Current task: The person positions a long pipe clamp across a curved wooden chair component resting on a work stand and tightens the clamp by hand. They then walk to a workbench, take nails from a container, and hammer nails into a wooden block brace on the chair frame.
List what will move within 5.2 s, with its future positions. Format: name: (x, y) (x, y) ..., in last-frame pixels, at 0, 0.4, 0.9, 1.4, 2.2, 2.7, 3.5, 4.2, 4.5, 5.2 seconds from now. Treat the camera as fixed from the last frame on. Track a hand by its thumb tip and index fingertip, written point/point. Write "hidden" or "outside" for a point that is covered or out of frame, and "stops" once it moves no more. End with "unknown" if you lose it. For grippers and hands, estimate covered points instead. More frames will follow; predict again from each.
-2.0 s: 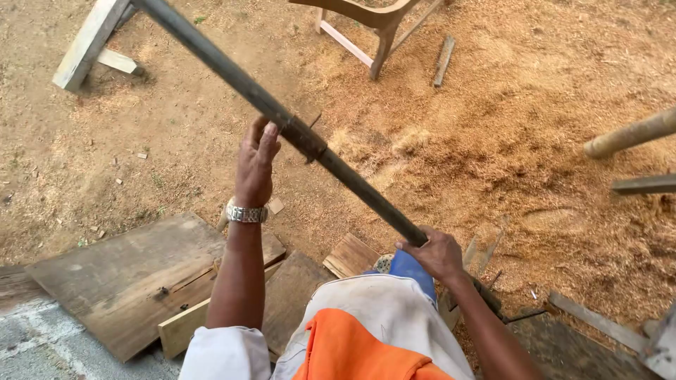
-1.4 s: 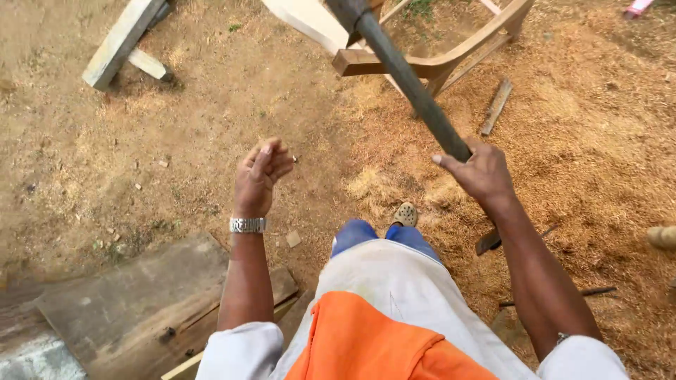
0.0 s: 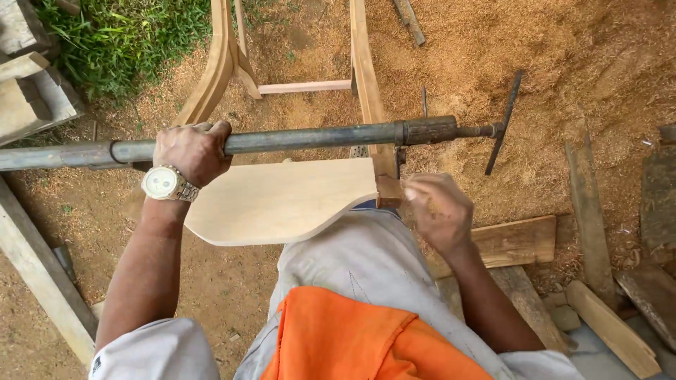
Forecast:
long metal pipe clamp: (238, 142) (235, 142) (249, 132) (270, 121) (243, 134) (241, 131) (176, 135) (162, 129) (182, 122) (213, 139)
thin metal locking pin: (95, 130) (97, 134) (99, 125) (126, 126) (104, 137) (98, 140) hidden hidden hidden (145, 117)
left hand: (227, 146)/(222, 138) (222, 147)/(223, 138) (237, 138)/(235, 128) (255, 127)/(256, 123) (228, 139)/(235, 132) (227, 137)/(233, 130) (255, 132)/(257, 128) (217, 135)/(215, 121) (24, 165)/(16, 160) (126, 146)/(131, 138)
right hand: (411, 190)/(408, 183) (402, 165)/(402, 155) (404, 139)/(415, 127) (376, 132)/(391, 127) (349, 143)/(362, 121) (353, 136)/(368, 117) (343, 157)/(358, 151) (283, 142)/(291, 126) (298, 147)/(297, 129) (302, 133)/(295, 132)

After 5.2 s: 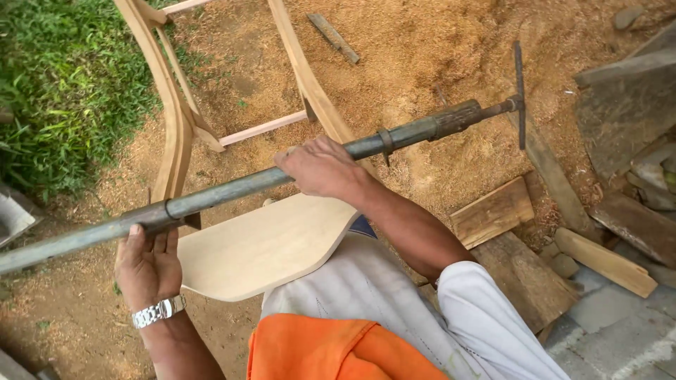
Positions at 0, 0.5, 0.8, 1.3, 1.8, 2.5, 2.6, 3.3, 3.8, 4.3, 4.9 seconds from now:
long metal pipe clamp: (217, 196) (213, 200) (208, 201) (212, 200) (217, 194) (239, 178) (231, 182) (253, 130) (246, 148) (215, 157) (186, 158)
thin metal locking pin: (149, 195) hidden hidden hidden hidden hidden hidden (177, 211) (187, 174) hidden hidden
left hand: (134, 230)/(134, 221) (162, 228)/(161, 220) (168, 238)/(158, 216) (171, 236)/(152, 224) (159, 167)/(166, 182) (188, 162)/(196, 164) (173, 160)/(168, 164) (184, 232)/(189, 222) (200, 176)/(203, 161) (149, 183)/(155, 164) (105, 204)/(113, 160)
right hand: (299, 166)/(291, 168) (316, 180)/(303, 164) (312, 188)/(306, 172) (323, 183)/(320, 175) (340, 174)/(338, 166) (358, 174)/(362, 166) (358, 170)/(362, 163) (365, 155)/(373, 152) (363, 179)/(378, 159) (351, 179)/(369, 172) (356, 192)/(360, 177)

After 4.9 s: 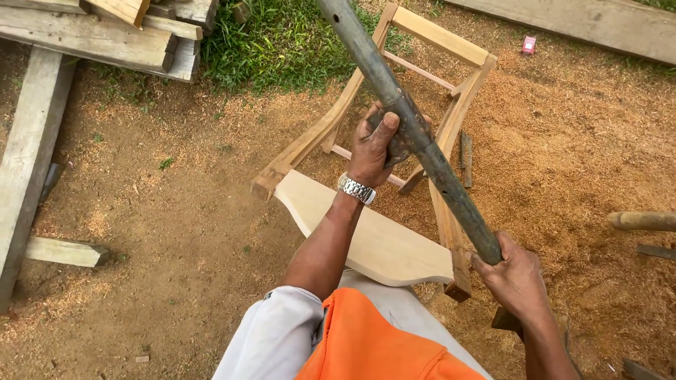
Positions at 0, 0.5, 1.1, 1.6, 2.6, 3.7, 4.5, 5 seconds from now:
long metal pipe clamp: (417, 137) (410, 133) (386, 137) (382, 132) (391, 121) (348, 160) (335, 169) (324, 175)
thin metal locking pin: hidden hidden hidden hidden (294, 122) (274, 136) (267, 154) (280, 131)
left hand: (389, 118)/(403, 102) (357, 86)/(372, 67) (315, 86)/(335, 68) (305, 83)/(330, 64) (306, 137)/(310, 128) (259, 127)/(260, 130) (265, 164)/(269, 163) (275, 158)/(246, 133)
right hand: (472, 257)/(481, 251) (505, 265)/(514, 266) (483, 274)/(491, 271) (489, 271)/(502, 268) (516, 259)/(532, 260) (501, 267)/(510, 255) (494, 252)/(502, 238) (495, 251)/(499, 239)

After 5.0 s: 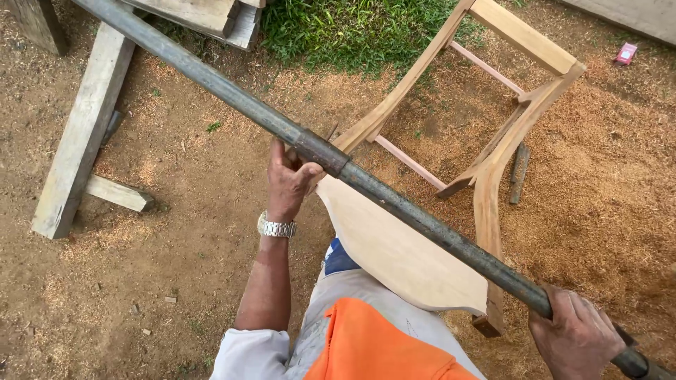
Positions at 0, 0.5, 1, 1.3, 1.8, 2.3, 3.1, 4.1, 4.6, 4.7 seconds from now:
long metal pipe clamp: (370, 186) (354, 163) (358, 173) (358, 180) (355, 183) (344, 171) (384, 198) (344, 184) stops
thin metal locking pin: (333, 132) (308, 106) (310, 120) (309, 126) (311, 131) (319, 127) (354, 143) (308, 135) (310, 135) (317, 137)
left hand: (323, 163)/(298, 130) (283, 118)/(289, 106) (289, 126)/(290, 120) (289, 128)/(289, 126) (288, 129)/(287, 129) (418, 237)/(412, 206) (434, 248)/(411, 224) (439, 256)/(419, 232) (431, 251)/(408, 228) (431, 249)/(408, 228)
right hand: (540, 301)/(548, 289) (477, 262)/(485, 243) (454, 253)/(461, 240) (436, 257)/(456, 251) (435, 263)/(451, 250) (435, 263)/(446, 248) outside (572, 373)/(574, 363) outside/(577, 361) outside/(578, 367)

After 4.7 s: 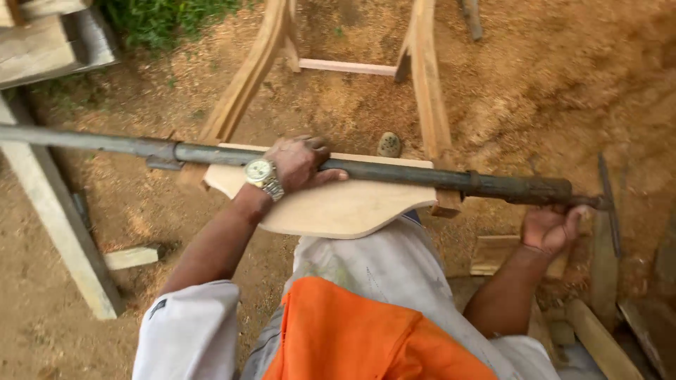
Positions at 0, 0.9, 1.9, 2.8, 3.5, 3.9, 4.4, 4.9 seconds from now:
long metal pipe clamp: (243, 159) (261, 158) (259, 153) stops
thin metal locking pin: (172, 134) (189, 132) (187, 127) stops
right hand: (585, 208)/(580, 188) (588, 204)/(587, 189) (585, 210)/(579, 196) (586, 205)/(584, 193) (592, 205)/(581, 186) (593, 205)/(583, 179) (593, 195)/(588, 184) (587, 204)/(590, 193)

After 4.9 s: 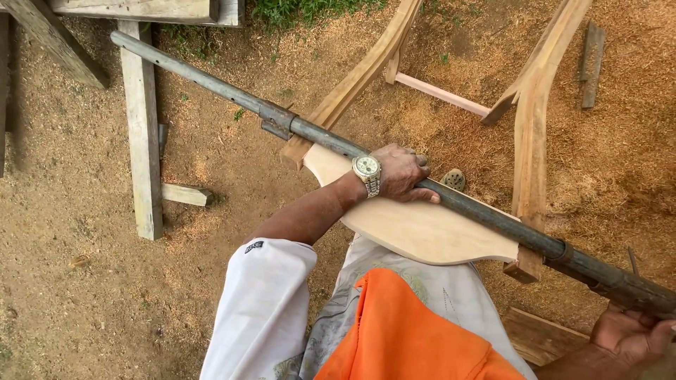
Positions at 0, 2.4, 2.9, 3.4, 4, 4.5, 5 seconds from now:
left hand: (437, 202)/(414, 182) (434, 176)/(409, 180) (433, 187)/(415, 174) (436, 184)/(416, 174) (437, 184)/(419, 174) (432, 189)/(417, 168) (433, 184)/(422, 167)

